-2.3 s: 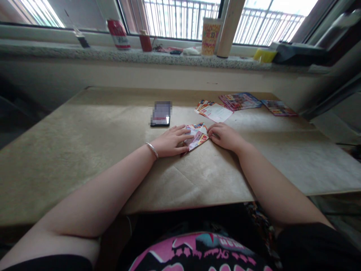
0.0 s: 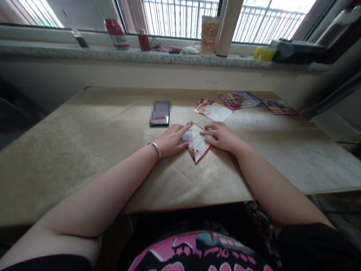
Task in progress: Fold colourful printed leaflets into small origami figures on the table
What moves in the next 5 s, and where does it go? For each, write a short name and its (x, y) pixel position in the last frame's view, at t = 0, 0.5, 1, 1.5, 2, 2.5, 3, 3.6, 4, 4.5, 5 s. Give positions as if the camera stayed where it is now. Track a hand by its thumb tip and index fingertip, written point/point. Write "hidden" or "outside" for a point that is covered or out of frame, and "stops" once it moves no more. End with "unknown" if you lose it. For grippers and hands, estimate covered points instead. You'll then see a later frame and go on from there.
colourful square leaflet with red border: (196, 142) (198, 138) (197, 138) (198, 138) (197, 138) (198, 134) (195, 138) (192, 137) (195, 138) stops
left hand: (189, 143)/(191, 125) (187, 136)/(190, 122) (186, 135)/(187, 139) (188, 145)/(191, 141) (187, 145)/(191, 134) (187, 144)/(187, 139) (190, 152)/(196, 139) (191, 145)/(192, 134) (190, 146)/(192, 137) (190, 150)/(194, 138) (174, 138)/(179, 135)
right hand: (204, 140)/(200, 135) (202, 144)/(200, 129) (203, 144)/(200, 127) (203, 143)/(201, 134) (205, 148)/(202, 133) (205, 140)/(211, 124) (206, 137)/(210, 120) (202, 143)/(198, 137) (207, 138)/(202, 130) (205, 141)/(200, 136) (216, 140)/(207, 137)

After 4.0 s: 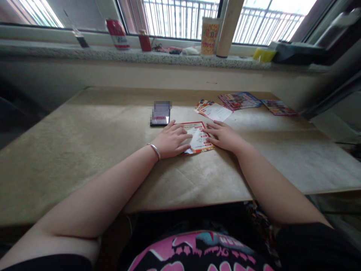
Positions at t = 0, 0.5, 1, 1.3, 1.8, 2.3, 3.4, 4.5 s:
left hand: (190, 146)/(193, 137) (190, 150)/(195, 138) (174, 138)/(179, 135) (175, 141)/(178, 136) (172, 137)/(172, 139) (170, 137)/(170, 140) (168, 136)/(167, 138) (178, 132)/(170, 134)
right hand: (207, 138)/(202, 130) (205, 141)/(200, 136) (217, 140)/(207, 138) (215, 142)/(207, 137) (213, 138)/(208, 140) (214, 138)/(210, 140) (213, 138)/(212, 141) (209, 136)/(215, 137)

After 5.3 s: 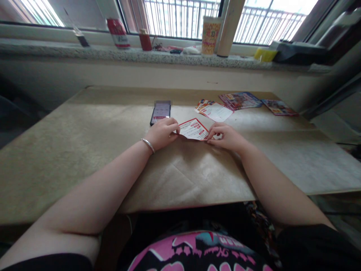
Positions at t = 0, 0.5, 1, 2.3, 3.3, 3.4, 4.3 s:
left hand: (178, 134)/(178, 134) (180, 139)/(189, 139) (191, 155)/(193, 148) (184, 139)/(181, 140) (182, 137)/(186, 135) (186, 137)/(189, 138) (188, 141)/(192, 137)
right hand: (208, 141)/(209, 142) (208, 144)/(209, 145) (207, 144)/(207, 145) (206, 141)/(204, 141) stops

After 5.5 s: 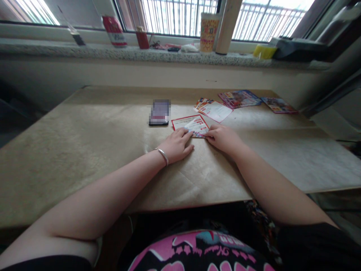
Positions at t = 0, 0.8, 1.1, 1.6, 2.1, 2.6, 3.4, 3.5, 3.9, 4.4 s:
left hand: (193, 146)/(193, 133) (196, 148)/(197, 135) (197, 150)/(201, 135) stops
right hand: (206, 137)/(202, 136) (205, 137)/(202, 137) (208, 136)/(202, 134) (208, 137)/(202, 137) (208, 137)/(203, 137) (208, 137)/(203, 138) (220, 139)/(215, 140) (221, 139)/(216, 140) (218, 131)/(211, 132) (205, 139)/(202, 141)

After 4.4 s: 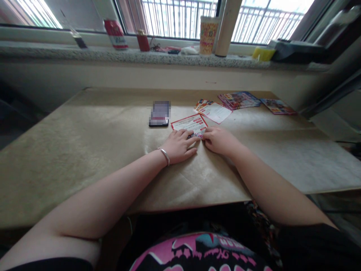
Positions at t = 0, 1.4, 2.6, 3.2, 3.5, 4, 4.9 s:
left hand: (197, 150)/(199, 139) (179, 139)/(177, 144) (184, 138)/(183, 139) (189, 139)/(186, 141) (188, 139)/(185, 140) stops
right hand: (205, 140)/(201, 142) (207, 140)/(202, 142) (197, 139)/(197, 140) (201, 142)/(201, 142) (206, 142)/(207, 141) (215, 138)/(215, 138) (218, 132)/(217, 132)

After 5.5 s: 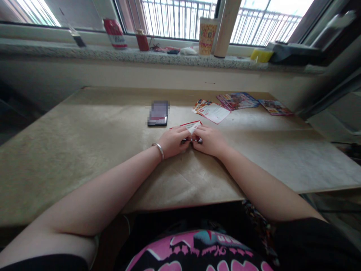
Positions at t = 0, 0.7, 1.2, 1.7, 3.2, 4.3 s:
left hand: (188, 141)/(189, 142) (185, 138)/(184, 139) (182, 136)/(182, 137) (181, 136)/(183, 135) (189, 145)/(192, 143) (184, 142)/(189, 134)
right hand: (195, 142)/(194, 142) (195, 141)/(196, 142) (201, 141)/(201, 142) (203, 142)/(203, 142) (202, 142)/(198, 137) (201, 141)/(203, 141)

